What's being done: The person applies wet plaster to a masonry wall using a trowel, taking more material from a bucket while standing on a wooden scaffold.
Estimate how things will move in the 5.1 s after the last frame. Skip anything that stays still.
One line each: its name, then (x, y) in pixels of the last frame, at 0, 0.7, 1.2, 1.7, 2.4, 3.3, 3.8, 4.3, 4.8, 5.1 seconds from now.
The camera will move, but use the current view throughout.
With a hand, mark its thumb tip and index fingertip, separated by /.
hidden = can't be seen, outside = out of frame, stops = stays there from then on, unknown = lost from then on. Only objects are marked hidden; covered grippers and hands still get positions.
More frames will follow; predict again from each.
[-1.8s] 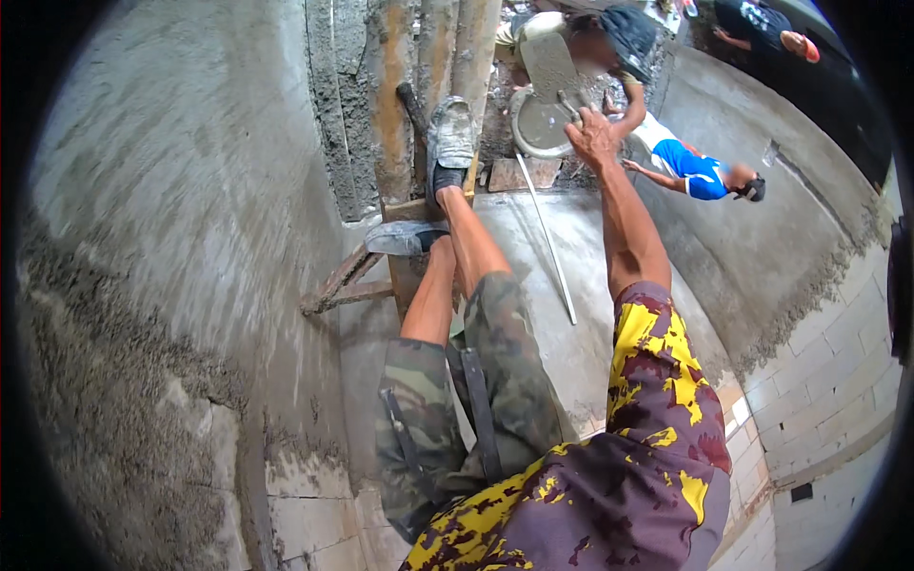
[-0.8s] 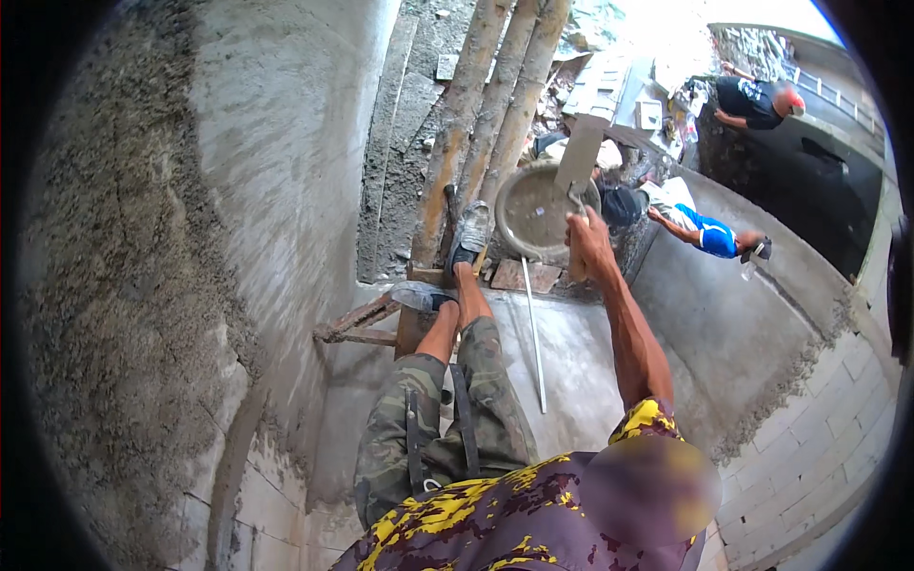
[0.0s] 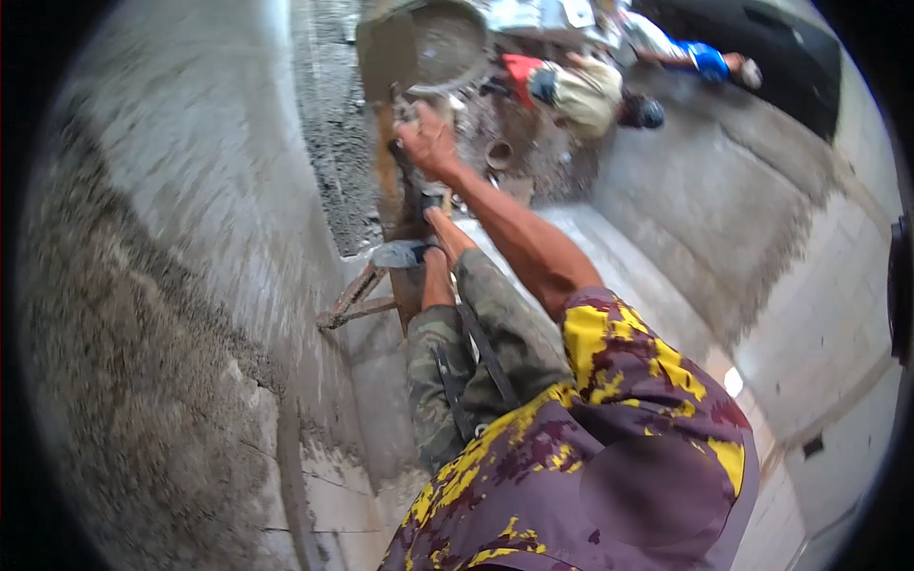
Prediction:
wooden-handled plastering trowel: (388, 69) (560, 199) (440, 53) (432, 55) (422, 79) (440, 51) (491, 23) (450, 54) (416, 68) (460, 68)
right hand: (398, 128)/(410, 120) (516, 222)/(517, 229) (458, 84)/(467, 80) (455, 61)/(463, 65) (440, 80)/(448, 89) (459, 68)/(469, 74) (514, 47)/(518, 46) (447, 70)/(457, 69) (432, 60)/(422, 77) (485, 75)/(490, 93)

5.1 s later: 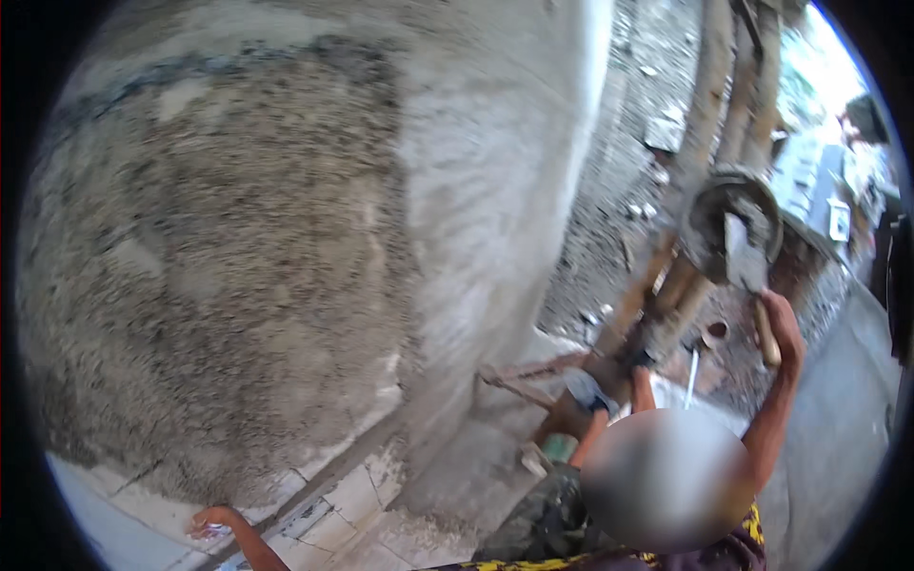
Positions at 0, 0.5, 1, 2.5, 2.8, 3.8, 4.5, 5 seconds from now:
wooden-handled plastering trowel: (747, 266) (712, 233) (740, 230) (835, 338) (297, 271) (733, 226) (795, 335) (266, 318)
left hand: (190, 514)/(182, 526) (169, 520)/(162, 535) (203, 517)/(188, 527) (156, 522)/(144, 533) (164, 515)/(150, 524) unknown
right hand: (762, 287)/(757, 307) (722, 262)/(727, 274) (739, 259)/(744, 263) (780, 339)/(775, 327) (328, 269)/(337, 267) (723, 261)/(723, 269) (743, 360)/(743, 353) (302, 407)/(302, 392)

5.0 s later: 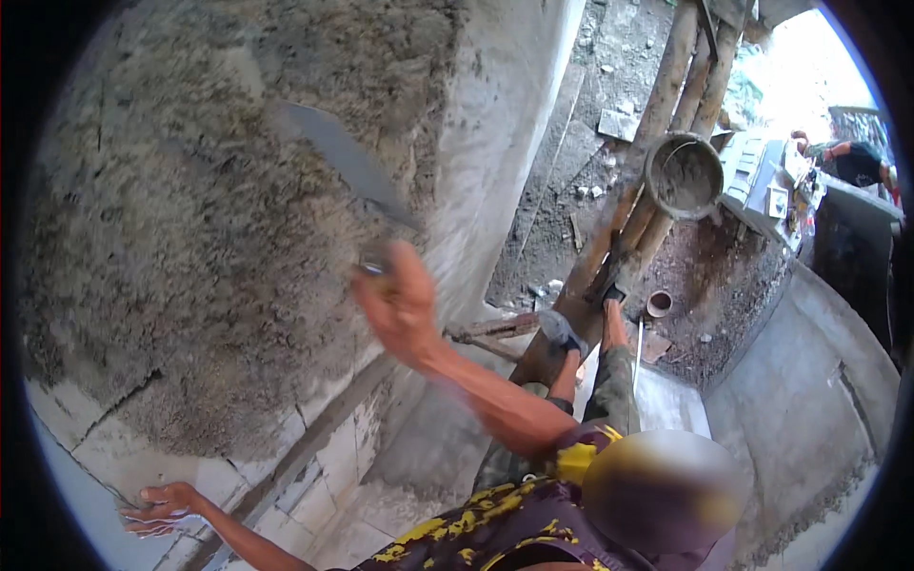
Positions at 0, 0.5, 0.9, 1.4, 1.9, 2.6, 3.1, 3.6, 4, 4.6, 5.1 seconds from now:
wooden-handled plastering trowel: (357, 174) (686, 193) (673, 195) (760, 245) (399, 102) (686, 185) (736, 221) (338, 193) (708, 211) (689, 186) (713, 190)
left hand: (137, 486)/(118, 506) (164, 422)/(139, 431) (132, 450)/(114, 457) (137, 489)/(118, 505) (150, 469)/(132, 477) (158, 439)/(135, 446) (135, 480)/(115, 498) (143, 478)/(120, 495) (142, 433)/(117, 447) (140, 399)/(113, 410) (143, 402)/(118, 412)
right hand: (369, 277)/(377, 255) (685, 200)/(689, 209) (681, 224)/(681, 226) (717, 261)/(717, 263) (448, 209)/(458, 188) (684, 216)/(682, 226) (711, 252)/(707, 246) (371, 253)/(380, 244) (705, 233)/(708, 238) (690, 210)/(692, 218) (714, 203)/(715, 209)

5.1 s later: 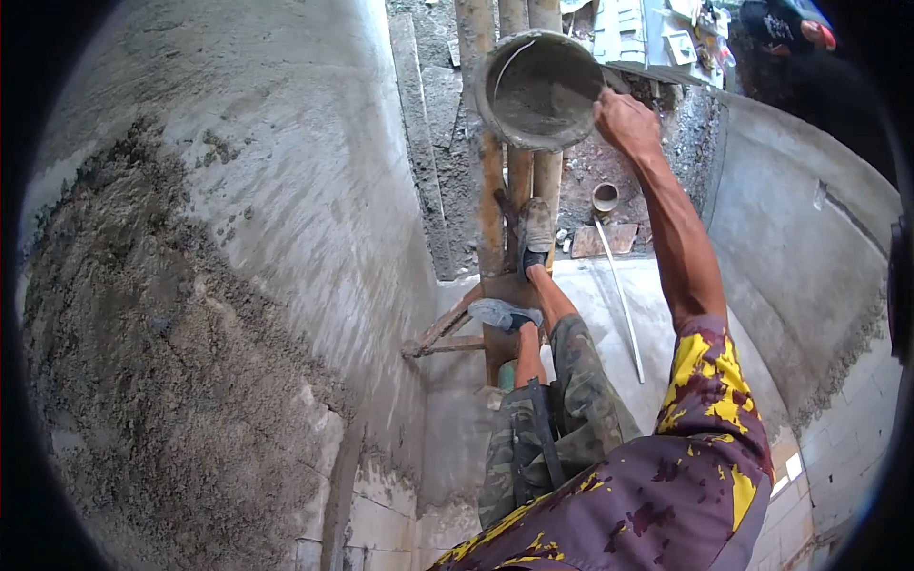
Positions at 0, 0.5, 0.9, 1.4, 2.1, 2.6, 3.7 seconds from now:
wooden-handled plastering trowel: (583, 86) (540, 101) (604, 118) (231, 327) (552, 104) (546, 121) (519, 171)
right hand: (592, 103)/(598, 108) (570, 144)/(576, 153) (596, 175)/(592, 177) (300, 368)/(305, 363) (563, 116)/(572, 117) (575, 159)/(574, 165) (538, 232)/(553, 226)

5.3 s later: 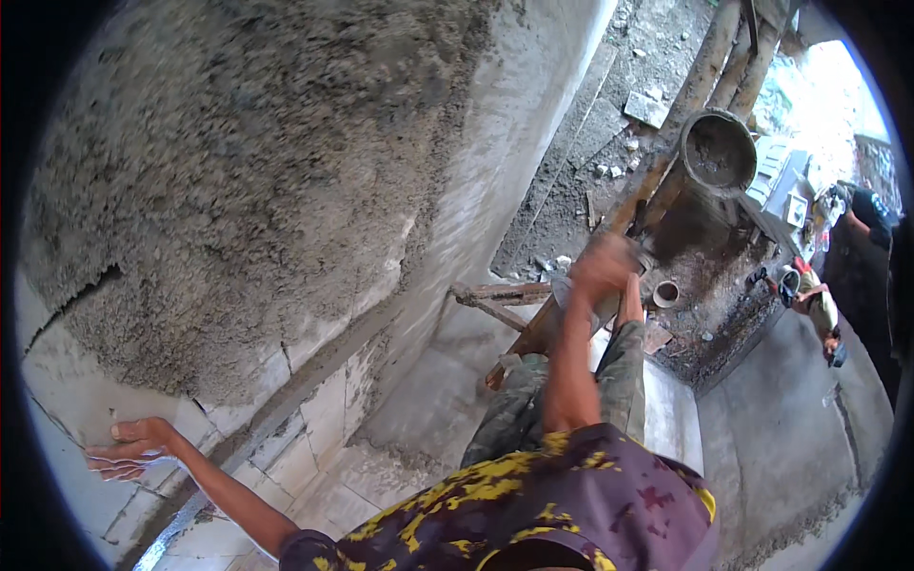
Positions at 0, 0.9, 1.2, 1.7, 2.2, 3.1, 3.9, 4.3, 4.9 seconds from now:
wooden-handled plastering trowel: (597, 251) (693, 169) (688, 165) (725, 178) outside outside outside outside outside
left hand: (110, 422)/(87, 445) (137, 380)/(107, 391) (134, 369)/(104, 377) (111, 446)/(91, 463) (116, 435)/(93, 447) (117, 448)/(98, 460) (122, 461)/(106, 477) (119, 452)/(101, 465) (116, 454)/(97, 472)
right hand: (601, 248)/(605, 249) (694, 179)/(697, 190) (690, 190)/(690, 201) (708, 212)/(700, 214) (525, 19)/(532, 16) outside outside outside outside

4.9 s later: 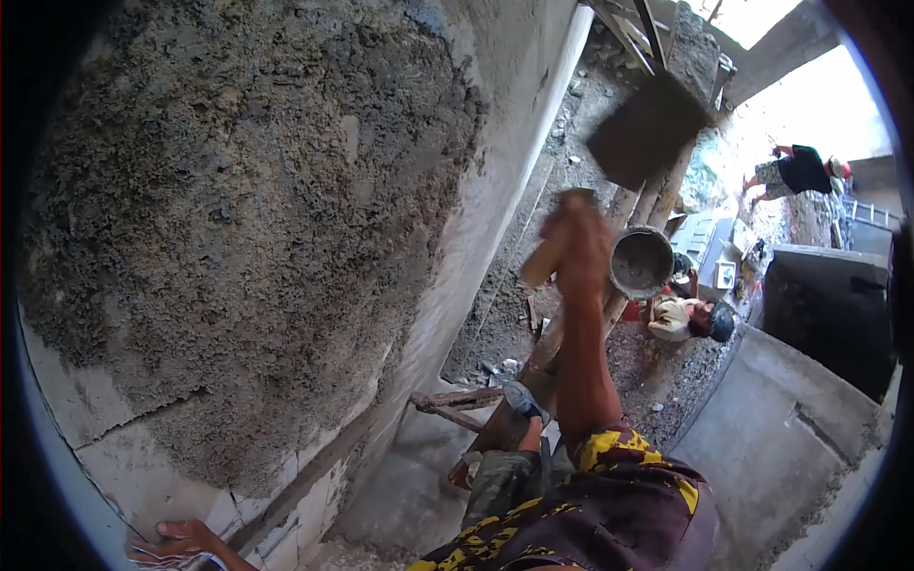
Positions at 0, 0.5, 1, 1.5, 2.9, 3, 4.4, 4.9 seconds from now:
wooden-handled plastering trowel: (643, 138) (551, 207) (663, 267) (636, 277) (466, 280) (464, 276) (662, 304) (611, 287)
left hand: (155, 517)/(128, 530) (157, 492)/(137, 500) (187, 489)/(161, 499) unknown
right hand: (579, 196)/(565, 200) (539, 253)/(539, 258) (662, 282)/(664, 286) (636, 301)/(633, 305) (458, 299)/(453, 306) (456, 293)/(451, 302) (589, 283)/(593, 277) (608, 313)/(616, 313)

